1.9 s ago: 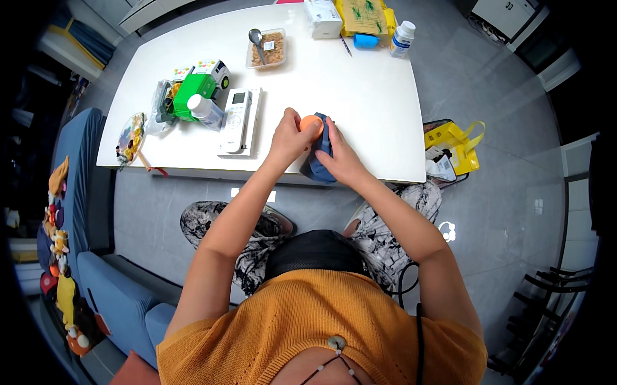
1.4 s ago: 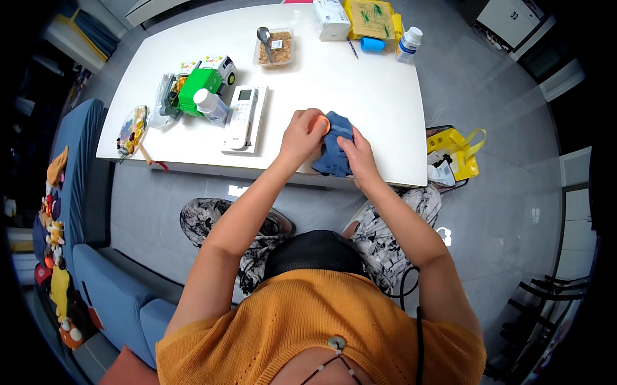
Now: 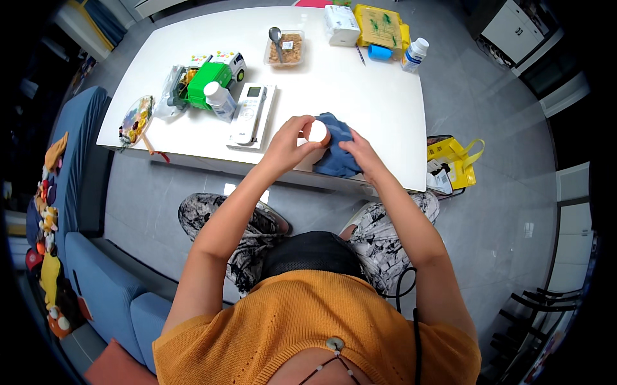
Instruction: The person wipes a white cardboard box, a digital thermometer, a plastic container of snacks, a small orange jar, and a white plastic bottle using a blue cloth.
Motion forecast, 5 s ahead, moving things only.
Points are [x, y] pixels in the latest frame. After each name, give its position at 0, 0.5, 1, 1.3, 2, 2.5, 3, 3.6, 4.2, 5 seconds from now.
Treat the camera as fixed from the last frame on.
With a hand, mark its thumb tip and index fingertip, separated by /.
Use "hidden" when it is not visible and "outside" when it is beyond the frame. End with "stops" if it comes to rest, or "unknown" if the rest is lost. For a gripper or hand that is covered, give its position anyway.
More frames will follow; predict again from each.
blue cloth: [336, 150] [339, 167] [361, 136] [370, 121] [392, 125] [425, 140] [440, 146] [403, 134] [346, 121] [349, 140]
small orange jar: [318, 134] [308, 130] [279, 85] [286, 69] stops
white plastic bottle with blue label: [415, 55] [415, 55] [415, 55] [415, 55] [415, 55] [415, 55] [415, 55] [355, 120] [328, 128] [332, 124]
left hand: [317, 143]/[313, 119] [307, 138]/[302, 113] [282, 91]/[274, 72] [291, 76]/[282, 64] [285, 78]/[275, 61] [389, 78]/[386, 59] [414, 66]/[410, 45] [348, 137]/[351, 109] [332, 142]/[326, 116] [338, 145]/[321, 122]
right hand: [341, 144]/[338, 129] [342, 161]/[334, 152] [365, 138]/[369, 117] [376, 130]/[379, 106] [401, 133]/[405, 112] [432, 143]/[438, 131] [446, 151]/[453, 138] [408, 137]/[414, 121] [349, 147]/[336, 119] [353, 140]/[351, 114]

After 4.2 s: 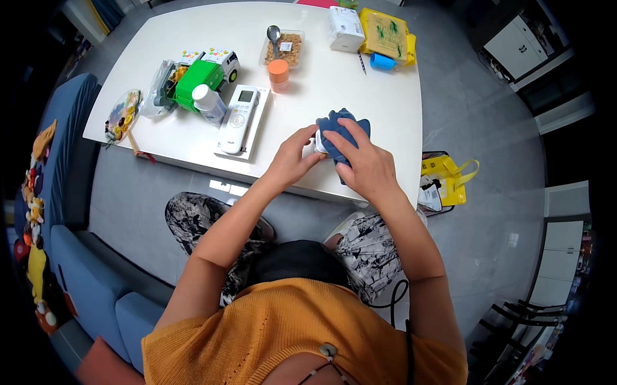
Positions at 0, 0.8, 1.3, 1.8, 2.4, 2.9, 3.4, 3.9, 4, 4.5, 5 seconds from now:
blue cloth: [341, 138] [342, 156] [345, 164] [336, 165] [345, 167] [337, 168] [333, 169] [335, 172] [337, 169] [332, 173] [329, 170]
white plastic bottle with blue label: [321, 142] [326, 139] [334, 144] [332, 147] [336, 146] [335, 148] [331, 147] [329, 146] [332, 145] [333, 147] [329, 143]
left hand: [324, 157]/[320, 128] [330, 159]/[314, 134] [325, 150]/[336, 117] [325, 147]/[339, 124] [341, 151]/[331, 130] [342, 155]/[331, 123] [334, 154]/[329, 130] [337, 153]/[327, 129] [337, 153]/[335, 127] [335, 152]/[327, 130] [335, 152]/[320, 127]
right hand: [342, 164]/[331, 135] [347, 157]/[347, 129] [353, 159]/[354, 139] [336, 179]/[343, 152] [350, 165]/[355, 140] [340, 169]/[349, 146] [334, 180]/[341, 153] [340, 175]/[341, 146] [341, 175]/[340, 146] [334, 180]/[341, 150] [333, 178]/[338, 149]

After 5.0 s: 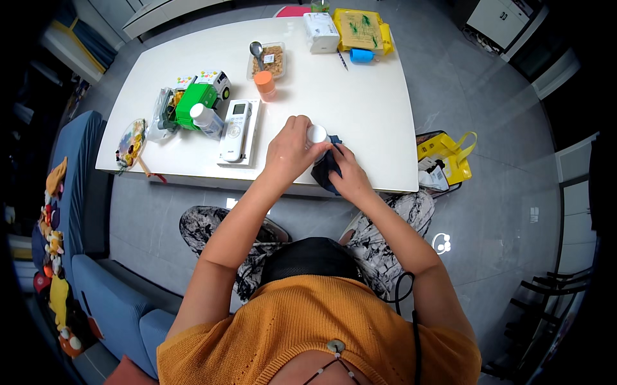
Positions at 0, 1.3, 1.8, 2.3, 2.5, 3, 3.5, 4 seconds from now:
blue cloth: [327, 166] [327, 167] [316, 162] [319, 166] [322, 165] [318, 167] [315, 165] [325, 179]
white plastic bottle with blue label: [316, 137] [315, 140] [304, 132] [304, 137] [305, 138] [303, 141] [296, 137] [300, 147]
left hand: [326, 145]/[308, 124] [316, 152]/[326, 121] [309, 138]/[299, 120] [314, 139]/[293, 124] [309, 143]/[292, 120] [304, 142]/[296, 123] [298, 136]/[283, 124] [289, 143]/[284, 121]
right hand: [331, 172]/[332, 144] [330, 169]/[330, 144] [320, 169]/[326, 138] [324, 166]/[322, 139] [327, 169]/[327, 143] [320, 174]/[323, 148] [316, 171]/[322, 145] [336, 166]/[324, 164]

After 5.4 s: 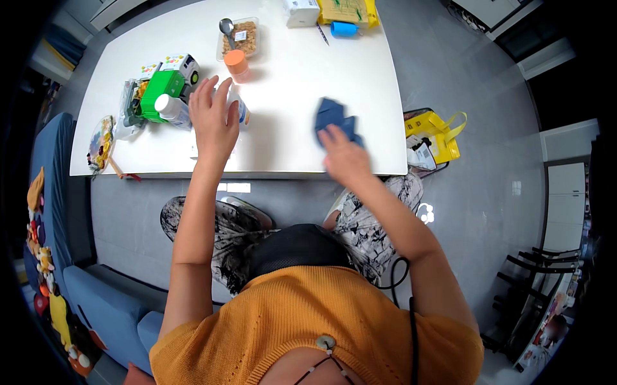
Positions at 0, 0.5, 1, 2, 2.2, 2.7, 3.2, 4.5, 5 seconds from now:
blue cloth: [335, 122] [347, 145] [318, 89] [382, 72] [382, 71] [368, 100] [317, 131] [308, 120] [306, 135]
small blue plastic toy bin: [344, 30] [344, 30] [344, 30] [341, 32] [349, 45] [306, 126] [302, 137] [316, 150] [315, 149]
left hand: [229, 102]/[230, 80] [284, 140]/[296, 126] [285, 120]/[293, 104] [337, 41]/[331, 41] [343, 52]/[338, 56] [291, 127]/[292, 139] [293, 126]/[295, 138] [308, 160]/[310, 164] [304, 152]/[308, 154]
right hand: [329, 158]/[323, 133] [341, 185]/[334, 158] [324, 115]/[312, 99] [374, 85]/[375, 74] [373, 82]/[374, 71] [368, 103]/[365, 92] [318, 153]/[304, 123] [306, 112]/[314, 108] [313, 145]/[302, 133]

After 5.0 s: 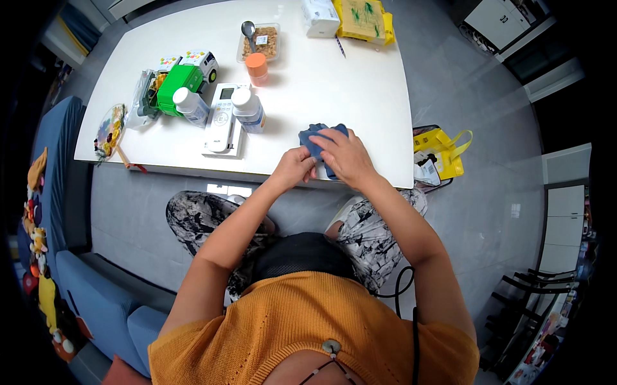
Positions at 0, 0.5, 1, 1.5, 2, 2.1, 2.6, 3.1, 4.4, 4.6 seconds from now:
blue cloth: [321, 142] [333, 132] [342, 145] [328, 147] [339, 151] [323, 141] [325, 140] [332, 149] [323, 144] [329, 145]
small blue plastic toy bin: [330, 156] [329, 155] [323, 150] [318, 154] [317, 148] [313, 153] [311, 145] stops
right hand: [327, 153]/[317, 140] [334, 129]/[335, 124] [336, 130]/[335, 124] [315, 136]/[317, 131] [329, 136]/[327, 128] [319, 152]/[316, 140] [315, 122]/[319, 121] [324, 141]/[323, 131] [320, 144]/[317, 137] [323, 126]/[321, 126]

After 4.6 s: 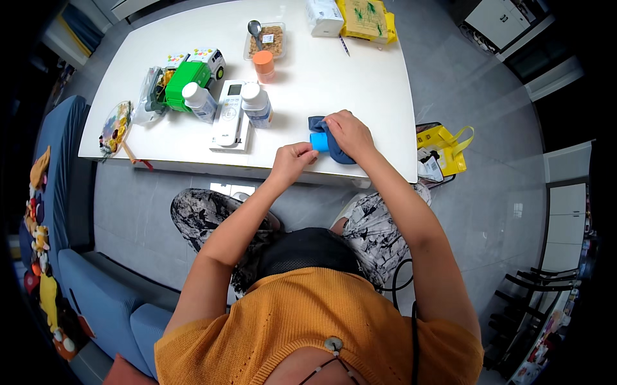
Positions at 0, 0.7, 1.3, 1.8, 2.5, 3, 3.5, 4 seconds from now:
blue cloth: [334, 141] [333, 142] [334, 143] [348, 143] [339, 139] [343, 150] [333, 138] [343, 147]
right hand: [328, 122]/[325, 122] [332, 143]/[328, 138] [322, 127]/[324, 128] [340, 126]/[338, 120] [335, 126]/[334, 124] [334, 131]/[330, 134] [332, 146]/[323, 137] [338, 119]/[329, 128]

